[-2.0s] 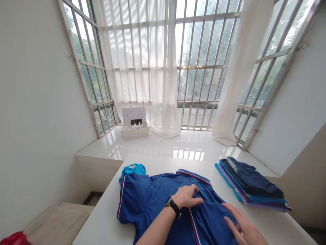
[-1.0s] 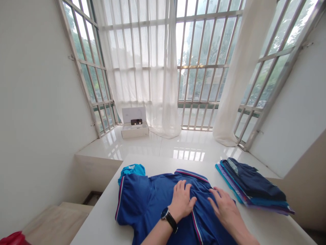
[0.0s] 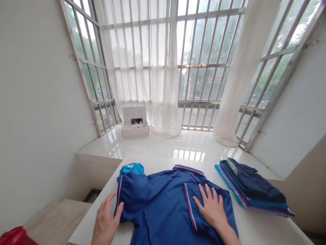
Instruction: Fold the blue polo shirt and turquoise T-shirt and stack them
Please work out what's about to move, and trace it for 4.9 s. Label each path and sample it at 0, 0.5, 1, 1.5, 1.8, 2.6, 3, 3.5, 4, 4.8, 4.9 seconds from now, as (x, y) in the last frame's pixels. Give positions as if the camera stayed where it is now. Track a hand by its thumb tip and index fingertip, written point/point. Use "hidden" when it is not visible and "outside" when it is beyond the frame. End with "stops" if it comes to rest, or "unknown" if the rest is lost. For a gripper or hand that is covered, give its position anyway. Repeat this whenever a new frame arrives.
blue polo shirt with striped collar: (181, 215) (181, 215) (181, 216) (184, 216) (188, 214) (184, 214) (182, 213) (182, 213) (183, 213) stops
left hand: (122, 203)/(117, 194) (123, 203)/(118, 202) (124, 202)/(123, 202) (152, 194)/(149, 180) (181, 234)/(185, 207) (169, 195)/(172, 186) (168, 192)/(170, 184) (166, 188)/(167, 181) (170, 196)/(170, 182) unknown
right hand: (195, 197)/(200, 185) (195, 197)/(200, 186) (195, 197)/(201, 186) (195, 197)/(200, 186) (195, 197)/(200, 186) (174, 191)/(176, 186) (176, 187)/(176, 184) (175, 185)/(178, 189) (185, 186)/(185, 189) (187, 188)/(187, 191) (187, 188)/(187, 191)

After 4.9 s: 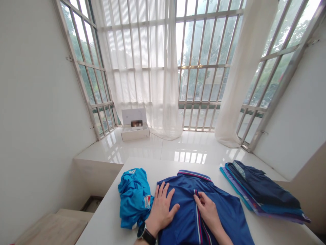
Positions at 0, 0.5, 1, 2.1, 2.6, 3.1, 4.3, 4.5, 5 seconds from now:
blue polo shirt with striped collar: (194, 221) (193, 221) (196, 225) (201, 219) (201, 219) (202, 217) (203, 221) (202, 222) (201, 224)
left hand: (178, 206)/(176, 189) (179, 206)/(176, 190) (178, 205)/(174, 189) (202, 198)/(198, 192) (203, 191)/(202, 188) (203, 191)/(203, 189) (193, 187)/(192, 184) (191, 192)/(190, 186) (187, 190)/(188, 188)
right hand: (194, 195)/(194, 197) (194, 195)/(194, 198) (197, 195)/(194, 196) (231, 195)/(228, 200) (243, 198)/(235, 195) (213, 207)/(216, 194) (213, 206)/(217, 194) (210, 208)/(209, 198) (200, 222)/(193, 222)

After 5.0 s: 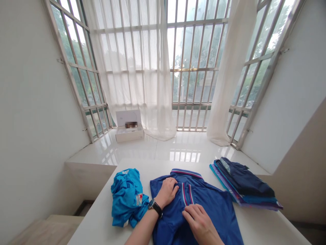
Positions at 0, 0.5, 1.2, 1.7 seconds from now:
left hand: (178, 187)/(179, 185) (175, 184)/(176, 184) (174, 192)/(171, 180) (185, 196)/(182, 181)
right hand: (188, 215)/(182, 216) (191, 227)/(187, 226) (174, 201)/(177, 186) (188, 196)/(194, 184)

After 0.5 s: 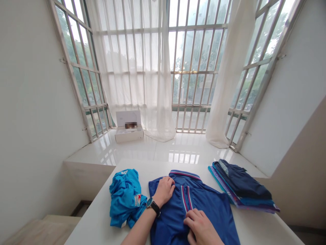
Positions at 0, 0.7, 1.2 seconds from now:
left hand: (174, 186)/(175, 185) (172, 194)/(170, 181) (183, 197)/(180, 183)
right hand: (189, 229)/(185, 228) (173, 203)/(176, 187) (187, 197)/(193, 185)

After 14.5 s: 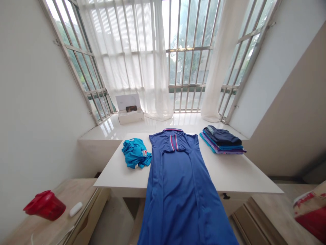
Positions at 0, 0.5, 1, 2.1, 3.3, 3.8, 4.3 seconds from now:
blue polo shirt with striped collar: (177, 178) (177, 167) stops

